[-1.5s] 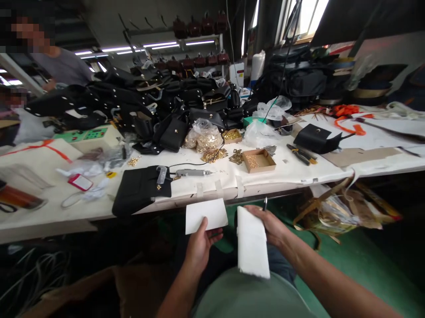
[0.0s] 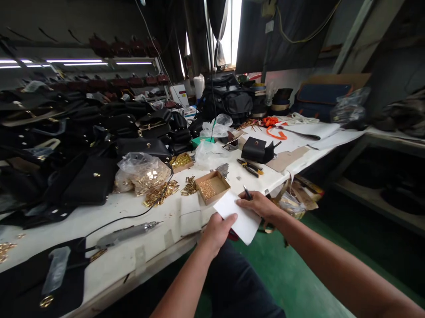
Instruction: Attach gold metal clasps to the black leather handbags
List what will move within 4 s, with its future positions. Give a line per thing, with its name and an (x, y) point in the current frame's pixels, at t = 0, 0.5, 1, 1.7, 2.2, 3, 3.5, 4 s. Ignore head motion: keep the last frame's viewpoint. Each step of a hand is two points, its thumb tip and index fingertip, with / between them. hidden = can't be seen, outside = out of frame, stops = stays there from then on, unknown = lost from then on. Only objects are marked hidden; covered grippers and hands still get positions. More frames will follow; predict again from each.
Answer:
white paper sheet: (237, 216) (252, 189) (252, 191) (246, 190) stops
black pen: (247, 193) (252, 172) (251, 175) (246, 174) (246, 174) (248, 174) (248, 175) (235, 186)
left hand: (236, 215)/(234, 212) (256, 207)/(248, 191) (257, 203)/(247, 189) (255, 203)/(248, 189) (255, 203)/(248, 189) (255, 204)/(248, 189) (255, 203)/(250, 190) (200, 227)/(192, 215)
right hand: (237, 200)/(238, 202) (249, 177)/(249, 173) (248, 169)/(244, 167) (237, 174)/(237, 175) (236, 177)/(238, 180) (237, 176)/(239, 180) (240, 175)/(238, 174) (239, 187)/(237, 187)

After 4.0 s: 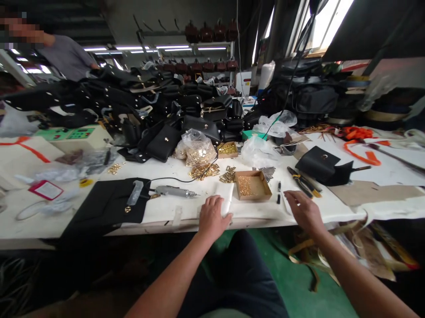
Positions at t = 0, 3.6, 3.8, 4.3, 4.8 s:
white glasses case: (223, 197) hidden hidden (208, 274) (240, 260)

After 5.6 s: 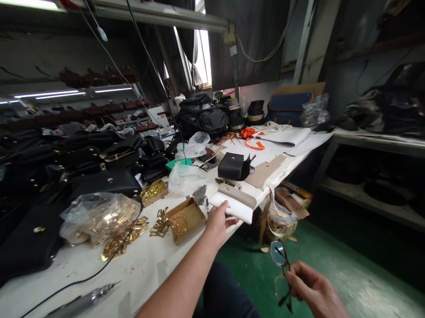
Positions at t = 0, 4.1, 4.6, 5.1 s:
white glasses case: (232, 204) (208, 200) stops

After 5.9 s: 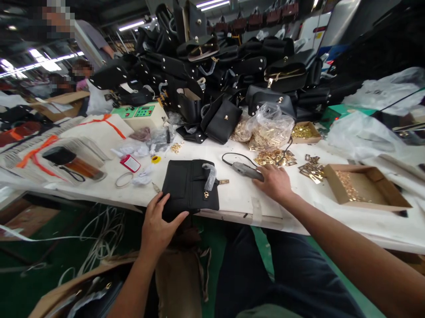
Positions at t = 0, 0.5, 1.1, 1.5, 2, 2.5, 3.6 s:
black handbag with plastic-wrapped handle: (190, 186) (189, 186) (190, 199) (204, 220) (276, 285) outside (250, 313)
flat gold slotted plate: hidden hidden hidden hidden hidden (288, 254) (256, 199)
gold metal clasp: (224, 182) (223, 181) (225, 187) (243, 200) (300, 248) (288, 268) (182, 246)
left hand: (182, 209)/(169, 194) (169, 202)/(162, 198) (169, 226)/(162, 220) (181, 255)/(175, 243) (210, 305)/(195, 279) (294, 282)/(289, 268) (196, 273)/(196, 242)
right hand: (254, 178)/(256, 170) (225, 181)/(226, 182) (228, 188)/(229, 189) (250, 205)/(247, 199) (324, 261)/(303, 239) (317, 294)/(306, 272) (260, 211)/(266, 214)

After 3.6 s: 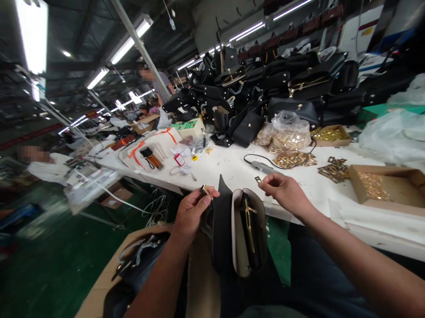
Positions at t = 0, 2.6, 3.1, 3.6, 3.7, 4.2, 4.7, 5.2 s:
black handbag with plastic-wrapped handle: (238, 230) hidden hidden (306, 225) (304, 236) (276, 249) (268, 234) (264, 229)
flat gold slotted plate: (258, 180) hidden hidden (277, 186) stops
gold metal clasp: (205, 190) hidden hidden hidden hidden (333, 223) (293, 206) (277, 196)
right hand: (257, 184)/(263, 189) outside outside outside outside (343, 215)/(325, 198) (296, 204)/(287, 196) (278, 201)/(275, 197)

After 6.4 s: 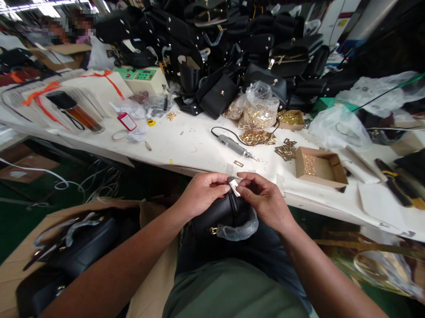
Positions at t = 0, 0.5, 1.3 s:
right hand: (238, 189)/(237, 178) (243, 181)/(243, 176) (236, 184)/(233, 181)

